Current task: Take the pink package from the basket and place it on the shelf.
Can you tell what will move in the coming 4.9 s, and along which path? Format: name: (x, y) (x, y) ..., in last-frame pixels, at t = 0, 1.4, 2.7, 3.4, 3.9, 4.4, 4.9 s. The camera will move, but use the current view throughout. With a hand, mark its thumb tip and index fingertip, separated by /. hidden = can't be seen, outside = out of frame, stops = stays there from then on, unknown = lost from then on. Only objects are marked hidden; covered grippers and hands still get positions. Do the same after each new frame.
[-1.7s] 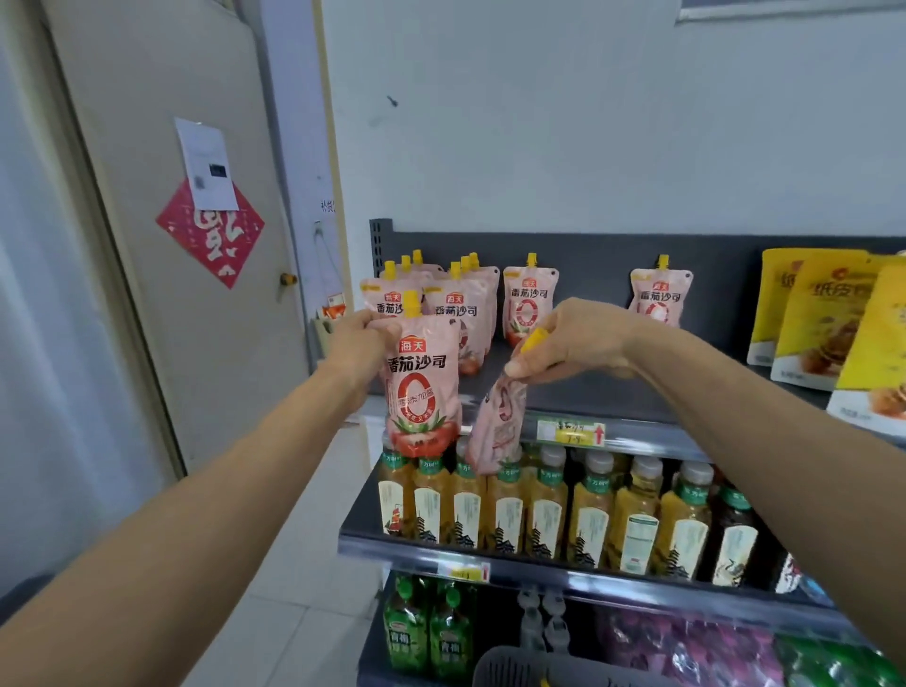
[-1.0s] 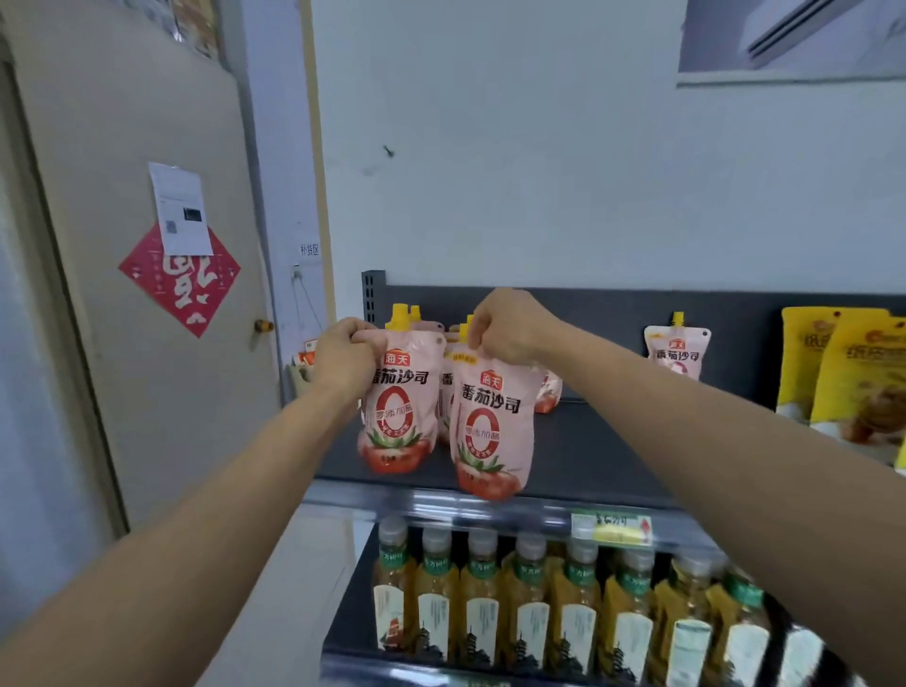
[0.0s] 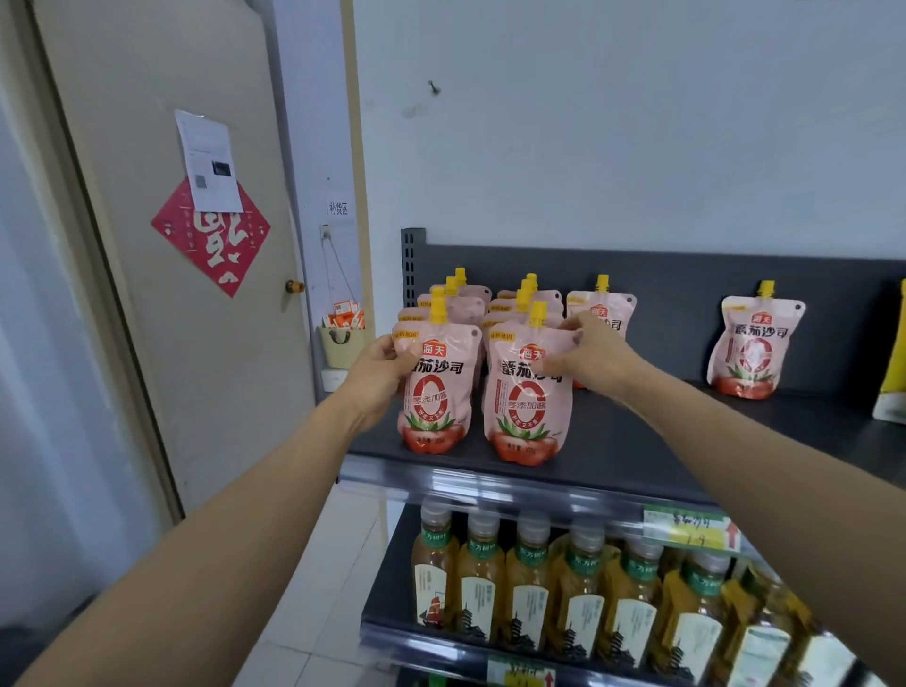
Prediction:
left hand: (422, 347)/(426, 339) (404, 373)/(384, 359) outside outside outside outside outside
right hand: (531, 368)/(547, 334) (562, 392)/(576, 376) outside outside outside outside outside

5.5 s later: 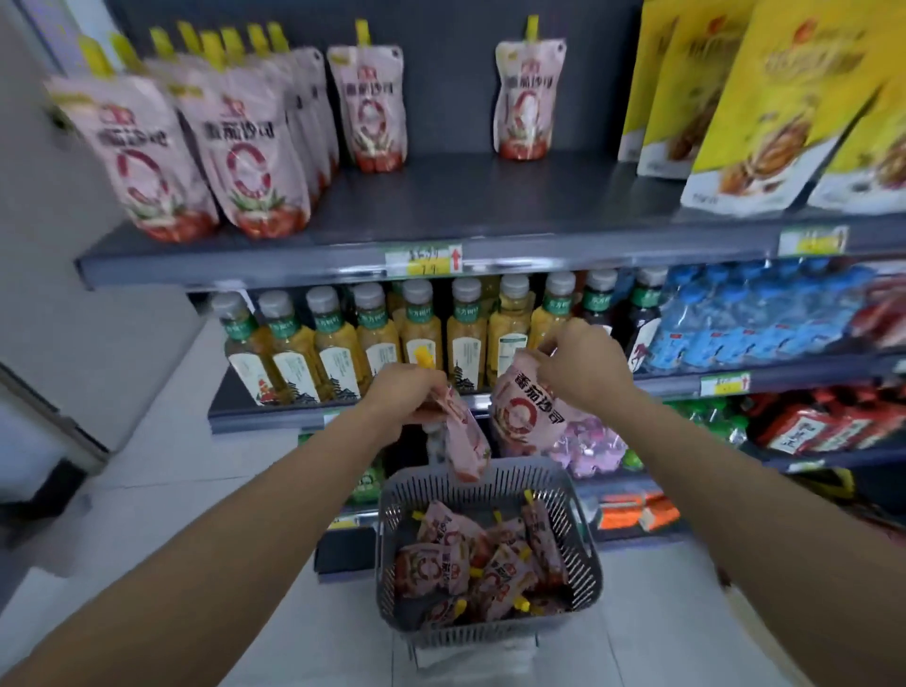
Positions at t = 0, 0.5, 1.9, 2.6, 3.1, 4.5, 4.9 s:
pink ketchup pouch: (462, 432) (398, 236) (379, 111) (373, 96) (373, 90) (338, 26) (338, 26)
pink ketchup pouch: (528, 408) (521, 195) (480, 152) (462, 136) (459, 136) (427, 145) (368, 139)
left hand: (444, 391)/(442, 390) (338, 173)/(333, 160) (392, 180)/(347, 150) (387, 166)/(354, 148) (387, 158)/(356, 145) (361, 155)/(354, 135) (342, 170)/(343, 151)
right hand: (527, 351)/(542, 365) (513, 73)/(540, 52) (481, 145)/(479, 119) (462, 160)/(466, 138) (459, 158)/(461, 134) (435, 171)/(432, 154) (373, 172)/(374, 154)

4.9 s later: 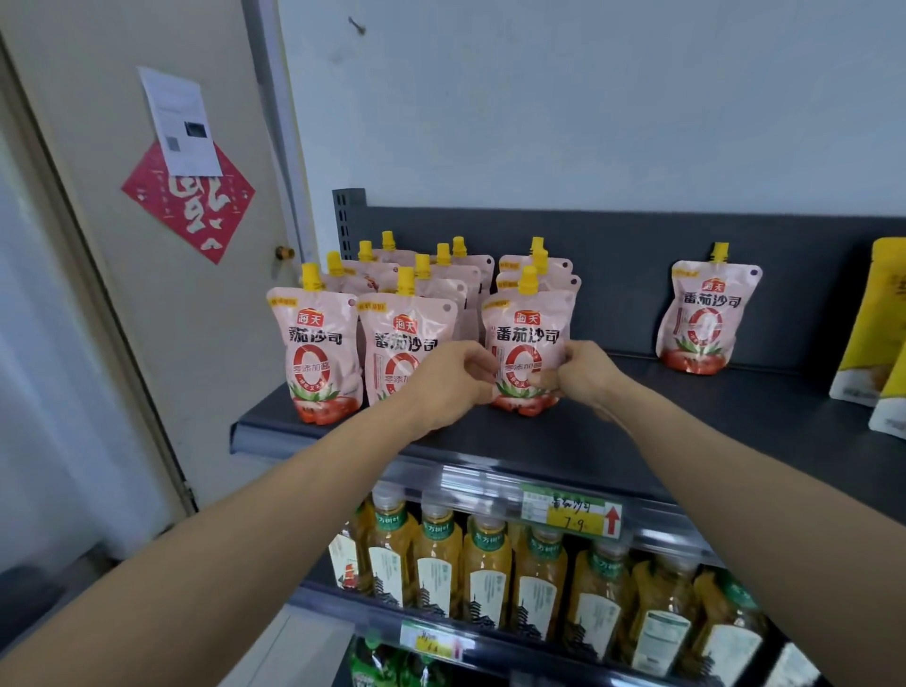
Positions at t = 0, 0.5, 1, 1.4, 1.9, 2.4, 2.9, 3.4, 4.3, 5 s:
pink ketchup pouch: (525, 350) (558, 312) stops
pink ketchup pouch: hidden hidden outside outside outside outside outside outside (546, 432) (510, 382)
pink ketchup pouch: hidden hidden outside outside outside outside outside outside (735, 433) (640, 390)
left hand: (495, 393)/(500, 371) (512, 418)/(521, 395) outside outside outside outside outside outside (572, 331)/(549, 338) (520, 330)/(526, 304)
right hand: (524, 384)/(527, 364) (548, 383)/(567, 360) outside outside outside outside outside outside (779, 303)/(736, 299) (656, 312)/(632, 310)

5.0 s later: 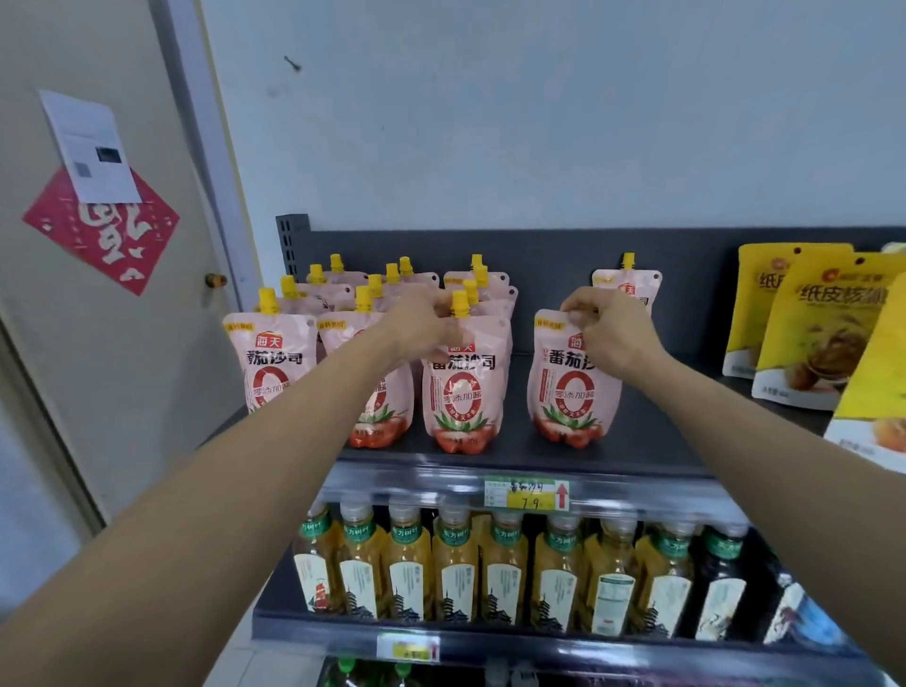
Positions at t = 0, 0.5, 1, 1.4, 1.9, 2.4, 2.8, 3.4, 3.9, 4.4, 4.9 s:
pink ketchup pouch: (573, 380) (574, 378) (578, 377) (602, 346) (565, 318) (559, 293) stops
left hand: (469, 336)/(472, 314) (468, 320)/(466, 268) (547, 307)/(561, 285) (581, 365)/(589, 353) (559, 357)/(563, 343) (574, 362)/(583, 348) (631, 435)/(641, 424) outside outside outside outside
right hand: (580, 313)/(561, 313) (562, 336)/(596, 281) (577, 390)/(577, 375) (598, 352)/(602, 339) (562, 322)/(572, 312) (591, 322)/(592, 306) (636, 438)/(624, 435) outside outside outside outside

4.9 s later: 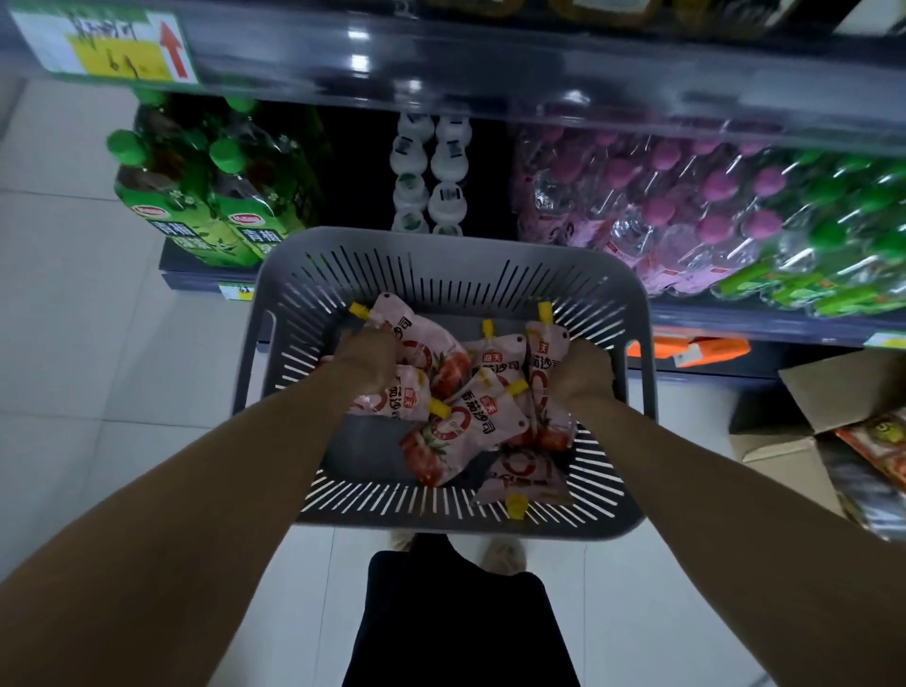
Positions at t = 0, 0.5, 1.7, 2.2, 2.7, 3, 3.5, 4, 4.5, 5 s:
pink ketchup pouch: (382, 390) (438, 316) hidden hidden hidden hidden hidden hidden hidden hidden
pink ketchup pouch: (549, 385) (608, 285) hidden hidden hidden hidden hidden hidden hidden hidden
left hand: (390, 367)/(393, 363) (425, 273)/(435, 245) unknown
right hand: (562, 367)/(563, 366) (636, 274)/(631, 261) unknown

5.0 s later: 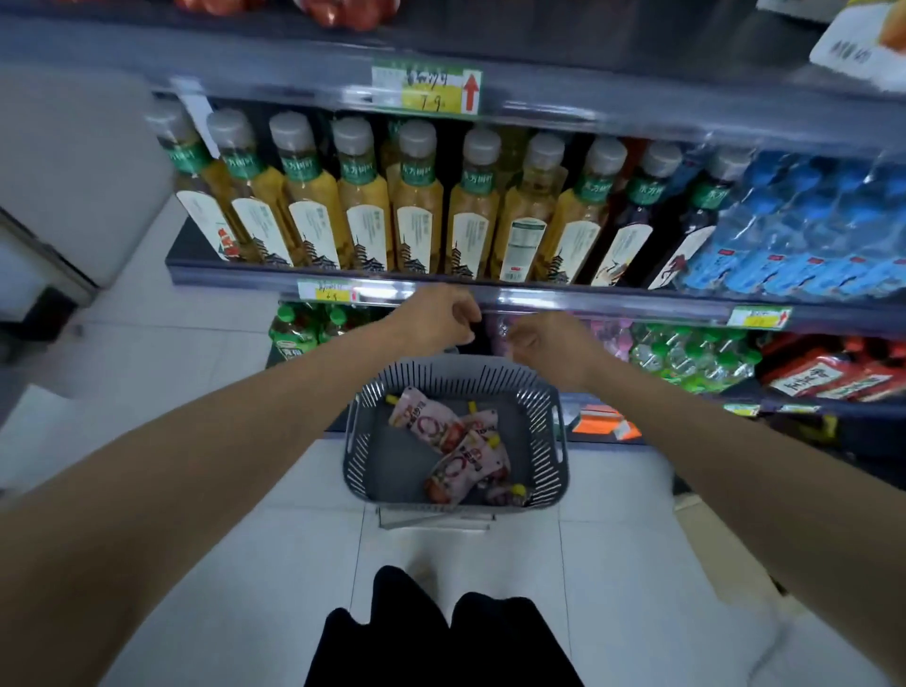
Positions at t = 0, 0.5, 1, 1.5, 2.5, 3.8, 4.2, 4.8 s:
pink ketchup pouch: (429, 419) (429, 419) (436, 414) (431, 411) (449, 368) outside outside outside
pink ketchup pouch: (467, 466) (467, 466) (459, 461) (455, 458) (505, 380) outside outside outside
left hand: (468, 336)/(475, 323) (420, 422)/(420, 418) (409, 411)/(409, 412) (414, 418)/(402, 417) (440, 361)/(431, 351) outside outside outside
right hand: (512, 348)/(507, 347) (496, 428)/(493, 434) (480, 466)/(484, 455) (473, 462)/(480, 454) (515, 364)/(514, 361) outside outside outside

